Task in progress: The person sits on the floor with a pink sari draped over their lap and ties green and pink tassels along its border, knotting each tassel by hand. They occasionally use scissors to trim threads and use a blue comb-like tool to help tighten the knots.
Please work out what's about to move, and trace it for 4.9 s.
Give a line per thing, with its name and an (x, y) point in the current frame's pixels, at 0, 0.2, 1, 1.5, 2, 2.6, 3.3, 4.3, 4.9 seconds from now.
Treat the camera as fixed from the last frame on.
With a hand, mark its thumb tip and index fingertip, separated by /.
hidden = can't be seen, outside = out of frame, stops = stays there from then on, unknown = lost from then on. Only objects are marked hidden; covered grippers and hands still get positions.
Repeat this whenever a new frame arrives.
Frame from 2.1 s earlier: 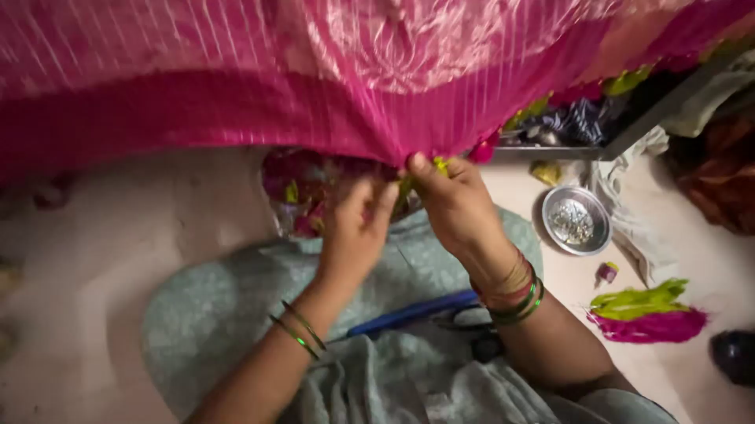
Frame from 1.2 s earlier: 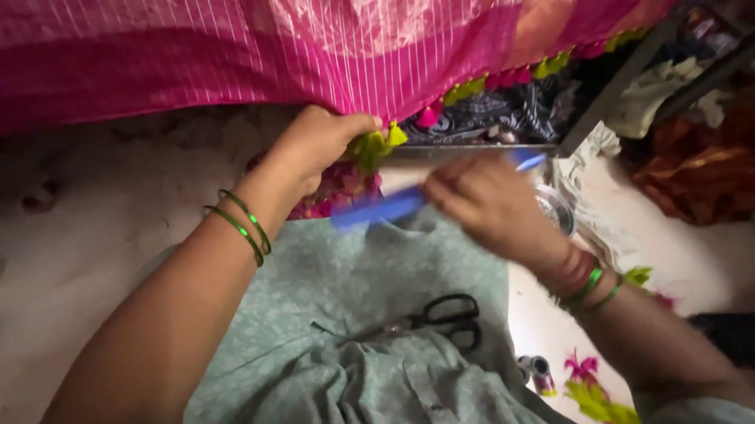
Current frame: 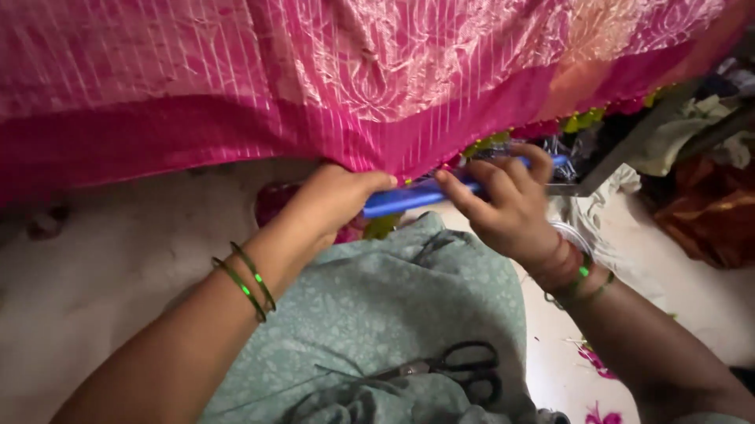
blue plastic comb: (454, 186) (455, 226) (468, 200) (392, 350) (390, 327) stops
pink sari: (366, 73) (359, 69) (375, 75) (370, 86) (373, 83) (356, 79) (391, 82) (336, 71) (353, 77)
green thread tassel: (380, 224) (378, 217) (389, 229) (381, 226) (390, 229) (392, 231) (406, 225) (374, 238) (387, 225)
thin gold thread: hidden hidden hidden hidden hidden hidden hidden outside (375, 225)
left hand: (389, 183)/(389, 196) (385, 178)/(392, 185) (389, 187)/(390, 194) (388, 194)/(396, 196) (391, 216)/(402, 228) (386, 222)/(384, 208) (412, 222)/(395, 212) (388, 218)/(388, 215) (387, 214)/(397, 223)
right hand: (454, 195)/(441, 180) (450, 224)/(427, 227) (454, 220)/(445, 203) (429, 342)/(396, 326) (428, 207)/(422, 208) (398, 209)/(383, 221) (414, 212)/(400, 213) outside (398, 246)/(392, 240)

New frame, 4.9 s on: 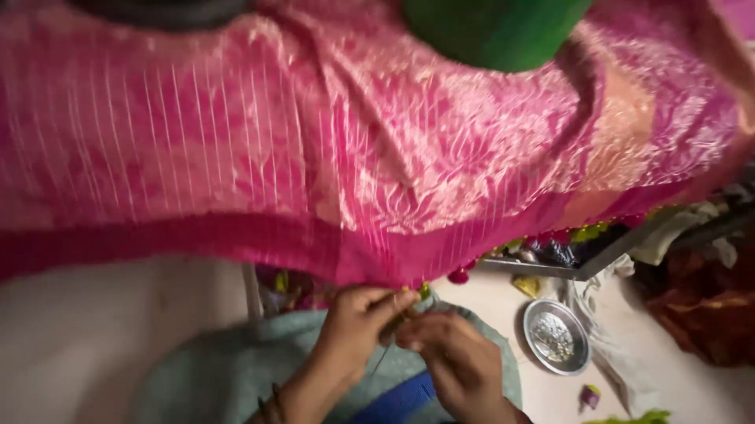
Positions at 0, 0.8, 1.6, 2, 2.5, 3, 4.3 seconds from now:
pink sari: (383, 159) (374, 188) (379, 196) (383, 184) (360, 159) (376, 155) (377, 157)
green thread tassel: (405, 306) (411, 307) (416, 313) (425, 301) (407, 297) hidden (415, 295)
thin gold thread: (395, 309) (398, 317) (411, 347) hidden hidden hidden hidden
left hand: (406, 296)/(415, 304) (407, 296)/(418, 298) (408, 300)/(423, 303) (416, 305)/(419, 293) (403, 298)/(407, 280) (387, 300)/(391, 287) (403, 299)/(401, 297)
right hand: (419, 338)/(415, 333) (435, 347)/(431, 331) (426, 368)/(439, 335) (450, 324)/(435, 314) (426, 283)/(409, 273) (394, 275)/(392, 264) (420, 278)/(414, 268)

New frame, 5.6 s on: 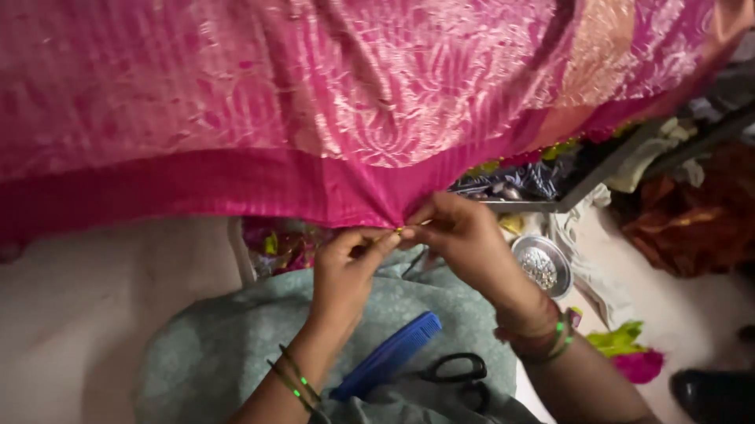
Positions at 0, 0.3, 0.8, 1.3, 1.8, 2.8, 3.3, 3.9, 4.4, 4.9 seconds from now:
pink sari: (377, 104) (374, 102) (379, 103) (382, 102) (374, 105) (379, 108) (385, 114) (382, 115) (389, 119) (392, 118)
green thread tassel: (399, 236) (385, 239) (389, 241) (397, 233) (393, 232) (405, 249) (412, 259) (396, 231) (408, 240) (401, 245)
thin gold thread: (408, 227) (395, 228) (387, 228) (399, 227) (395, 227) (403, 233) (408, 236) (403, 234) (417, 238) (410, 234)
left hand: (394, 240)/(394, 234) (391, 239)/(381, 234) (373, 233)/(366, 230) (398, 238)/(400, 236) (393, 239)/(390, 239) (393, 246)/(389, 238) (406, 245)/(399, 242) (413, 258)/(407, 245) (397, 251)/(404, 231) (395, 230)/(387, 234)
right hand: (414, 231)/(412, 228) (402, 229)/(396, 235) (404, 232)/(401, 236) (408, 234)/(402, 235) (406, 235)/(405, 232) (410, 238)/(408, 220) (422, 242)/(420, 231) (415, 245)/(409, 240) (428, 247)/(426, 241) (443, 246)/(420, 237)

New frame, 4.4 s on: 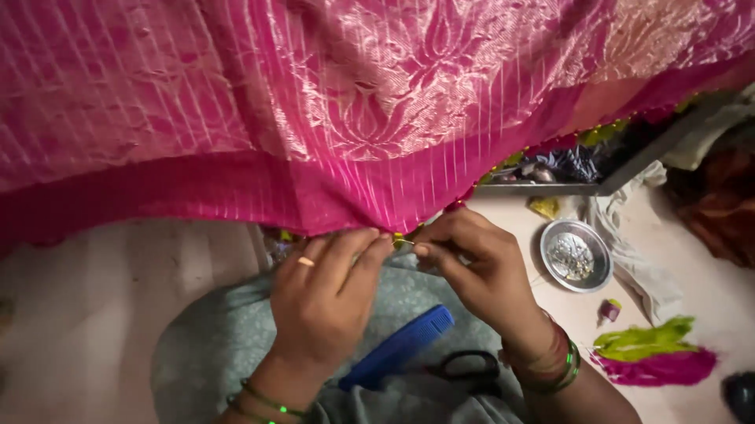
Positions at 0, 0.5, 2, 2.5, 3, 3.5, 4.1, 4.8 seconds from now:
pink sari: (372, 106) (374, 102) (360, 89) (357, 91) (364, 97) (362, 98) (350, 95) (350, 95)
green thread tassel: (399, 241) (392, 247) hidden hidden (408, 260) (404, 257) (389, 251) (389, 251)
left hand: (381, 256)/(387, 235) (383, 231)/(373, 236) (381, 246)/(380, 245) (383, 260)/(379, 250) (402, 255)/(396, 251) (395, 250)/(391, 246) (347, 236)/(342, 239) (290, 336)/(281, 331)
right hand: (421, 250)/(419, 243) (438, 249)/(410, 240) (399, 243)/(403, 210) (400, 252)/(393, 230) (414, 254)/(417, 238) (428, 260)/(427, 256) (432, 254)/(428, 250) (467, 410)/(461, 401)

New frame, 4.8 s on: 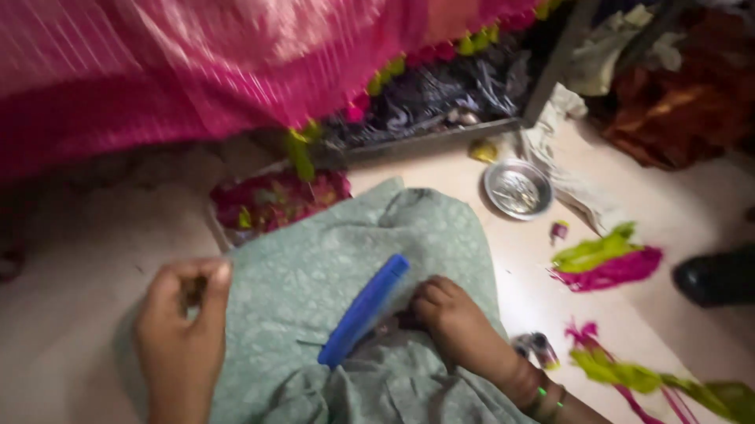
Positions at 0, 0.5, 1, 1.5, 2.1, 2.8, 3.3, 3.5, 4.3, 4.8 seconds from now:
black-handled scissors: (406, 319) (406, 319) (406, 319) (406, 319) (406, 319) (406, 319) (406, 319) (406, 319) (390, 316) (380, 314)
pink sari: (271, 65) (271, 65) (271, 65) (271, 65) (271, 65) (209, 41) (107, 82) (99, 70) (212, 39) (223, 30)
green thread tassel: (300, 155) (300, 155) (300, 155) (300, 155) (300, 155) hidden hidden hidden hidden (259, 117)
left hand: (223, 271)/(215, 270) (319, 242)/(304, 229) (347, 277)/(323, 289) (329, 276)/(319, 287) (311, 281)/(309, 286) (83, 189)/(97, 183) (120, 202)/(139, 202) (117, 201)/(141, 208) (246, 117)/(267, 140) (256, 134)/(264, 133)
right hand: (422, 322)/(415, 315) (437, 363)/(419, 351) (409, 240)/(405, 234) (411, 261)/(408, 254) (399, 248)/(399, 238) outside unknown

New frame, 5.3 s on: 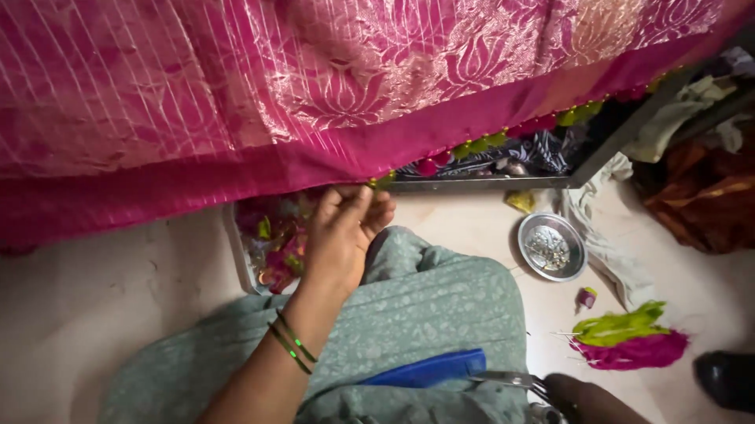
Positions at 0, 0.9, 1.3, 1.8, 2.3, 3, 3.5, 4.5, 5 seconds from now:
black-handled scissors: (525, 382) (491, 285) (499, 274) (525, 230) (465, 208) (483, 242) (428, 339) stops
pink sari: (354, 87) (354, 87) (354, 87) (354, 87) (354, 87) (354, 87) (354, 87) (363, 97) (349, 115)
green thread tassel: (373, 186) (379, 214) (373, 206) (375, 212) (370, 211) (374, 194) stops
short green thread bundle: hidden hidden hidden hidden hidden (360, 238) (343, 240) (401, 257) hidden
left hand: (361, 195)/(367, 193) (366, 222)/(365, 222) (355, 197)/(351, 198) (376, 203)/(386, 205) (375, 216)/(388, 219) (354, 219)/(364, 218) (319, 220)/(334, 218) (376, 195)/(386, 208) (369, 242)/(369, 227)
right hand: (557, 402)/(546, 390) (542, 340)/(528, 328) (523, 320)/(536, 309) (554, 290)/(551, 260) (494, 267)/(495, 216) (515, 290)/(513, 262) (382, 253)/(358, 249) (409, 233)/(409, 230) (406, 239)/(395, 241)

